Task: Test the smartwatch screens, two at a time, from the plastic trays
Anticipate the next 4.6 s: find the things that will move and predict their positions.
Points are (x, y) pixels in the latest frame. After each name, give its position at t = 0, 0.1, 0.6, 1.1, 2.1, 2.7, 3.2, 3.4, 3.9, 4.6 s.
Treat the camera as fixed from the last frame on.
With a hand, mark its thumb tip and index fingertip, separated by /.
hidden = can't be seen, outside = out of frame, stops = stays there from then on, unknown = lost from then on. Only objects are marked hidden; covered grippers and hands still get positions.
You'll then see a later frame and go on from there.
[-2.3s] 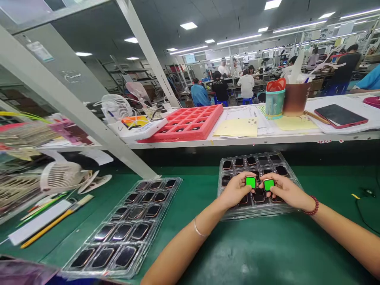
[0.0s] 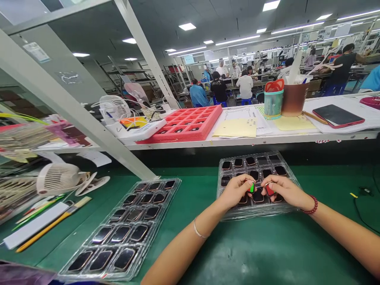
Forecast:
left hand: (255, 181)/(255, 184) (255, 181)/(255, 184) (256, 184)/(255, 183) (256, 188)/(255, 182) (253, 191)/(255, 182) (253, 191)/(255, 181) (254, 183)/(257, 181) (253, 181)/(257, 181) (253, 187)/(257, 177) (252, 192)/(257, 178)
right hand: (265, 184)/(262, 188) (265, 184)/(262, 188) (265, 185)/(261, 188) (265, 187)/(260, 186) (266, 192)/(260, 185) (266, 193)/(260, 186) (264, 190)/(261, 189) (264, 189)/(262, 190) (265, 191)/(262, 188) (268, 196)/(259, 185)

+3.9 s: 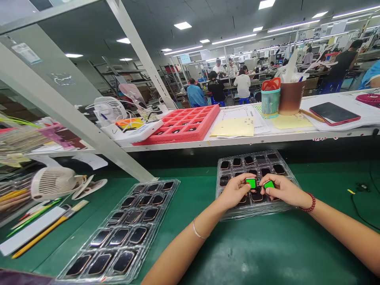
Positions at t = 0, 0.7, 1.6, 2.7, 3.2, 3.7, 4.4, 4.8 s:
rose-gold smartwatch: (251, 184) (250, 183) (249, 182) (238, 168) (250, 178) (250, 183) stops
rose-gold smartwatch: (268, 186) (266, 185) (266, 185) (275, 165) (267, 180) (268, 184) stops
left hand: (253, 186)/(257, 177) (252, 191)/(256, 177) (254, 190)/(255, 178) (232, 163)/(247, 170) (254, 189)/(252, 171) (255, 188)/(256, 176) stops
right hand: (264, 190)/(261, 187) (268, 195)/(259, 184) (268, 192)/(257, 183) (279, 161)/(266, 168) (266, 189)/(261, 174) (266, 191)/(260, 181) stops

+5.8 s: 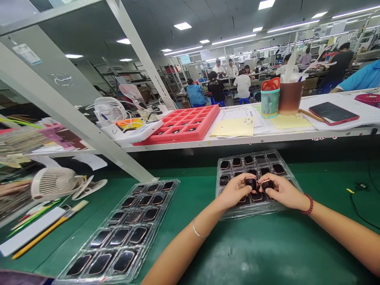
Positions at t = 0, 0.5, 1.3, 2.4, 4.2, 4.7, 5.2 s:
right hand: (267, 191)/(258, 185) (266, 191)/(258, 185) (268, 194)/(259, 187) (277, 176)/(263, 172) unknown

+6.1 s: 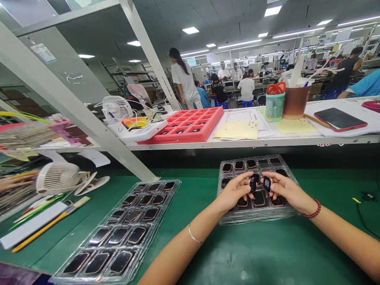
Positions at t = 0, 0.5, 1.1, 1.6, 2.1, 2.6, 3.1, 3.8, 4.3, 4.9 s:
rose-gold smartwatch: (252, 184) (255, 188) (255, 188) (256, 188) (252, 184) (250, 187) (253, 191) (253, 195) (255, 197) (248, 188)
rose-gold smartwatch: (267, 184) (265, 187) (265, 187) (265, 188) (267, 185) (269, 189) (270, 192) (278, 195) (279, 194) (287, 179)
left hand: (253, 187)/(254, 174) (256, 192)/(256, 179) (257, 192)/(256, 180) (256, 192)/(256, 181) (255, 190)/(256, 178) (253, 193)/(255, 179) (256, 195)/(259, 182) (257, 194)/(260, 183) (257, 194)/(263, 184) (252, 184)/(256, 179)
right hand: (269, 185)/(263, 174) (268, 190)/(260, 179) (268, 192)/(260, 180) (267, 192)/(260, 180) (269, 188)/(261, 176) (270, 194)/(260, 182) (268, 193)/(260, 185) (276, 189)/(268, 179) (276, 189)/(269, 178) (285, 172)/(279, 169)

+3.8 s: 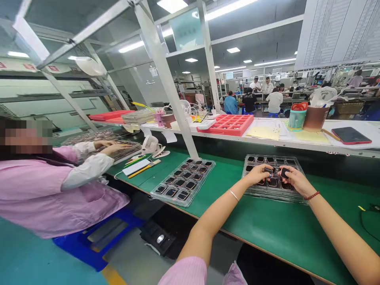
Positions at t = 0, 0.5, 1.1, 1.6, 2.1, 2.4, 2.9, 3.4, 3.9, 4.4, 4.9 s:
rose-gold smartwatch: (268, 171) (269, 173) (265, 168) (278, 155) (280, 159) (280, 159) (280, 159) (280, 159) hidden hidden hidden
rose-gold smartwatch: (285, 173) (286, 174) (294, 167) (290, 159) (290, 160) (290, 160) (290, 160) (290, 160) hidden hidden hidden
rose-gold smartwatch: (249, 169) (249, 169) (249, 169) (249, 169) (248, 165) (251, 166) (256, 171) (260, 195) (269, 168) (271, 168) (270, 171)
rose-gold smartwatch: hidden hidden hidden hidden (260, 168) (260, 168) (283, 177) (292, 210) (283, 171) (283, 169) (284, 173)
stack of clear plastic watch trays: (273, 177) (273, 177) (273, 177) (273, 177) (273, 177) (273, 177) (271, 175) (275, 194) (277, 203) stops
left hand: (270, 175)/(274, 169) (271, 175)/(276, 170) (268, 169)/(271, 167) (280, 158)/(280, 156) (252, 166)/(252, 164) (254, 168)/(254, 166) (260, 173)/(261, 171) (264, 199)/(265, 197) (269, 166)/(271, 163) (272, 167)/(274, 165) (273, 171)/(275, 169)
right hand: (284, 172)/(280, 167) (285, 173)/(281, 168) (293, 164)/(290, 163) (285, 158)/(285, 155) (265, 167)/(265, 167) (262, 169)/(263, 168) (284, 180)/(282, 178) (291, 209)/(287, 208) (283, 169)/(279, 166) (286, 169)/(280, 164) (283, 173)/(278, 169)

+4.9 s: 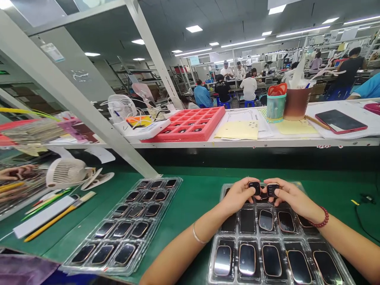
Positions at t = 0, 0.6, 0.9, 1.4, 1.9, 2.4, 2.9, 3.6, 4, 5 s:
left hand: (258, 190)/(260, 183) (259, 194)/(261, 187) (259, 195)/(263, 188) (260, 195)/(263, 188) (259, 195)/(261, 188) (260, 197)/(260, 184) (258, 187)/(262, 188) (260, 194)/(263, 190) (261, 196)/(265, 191) (257, 193)/(259, 185)
right hand: (272, 191)/(264, 184) (271, 193)/(266, 191) (270, 193)/(265, 191) (270, 193)/(265, 191) (272, 196)/(264, 190) (272, 200)/(262, 188) (274, 190)/(266, 191) (271, 195)/(265, 192) (271, 195)/(264, 192) (273, 200)/(263, 191)

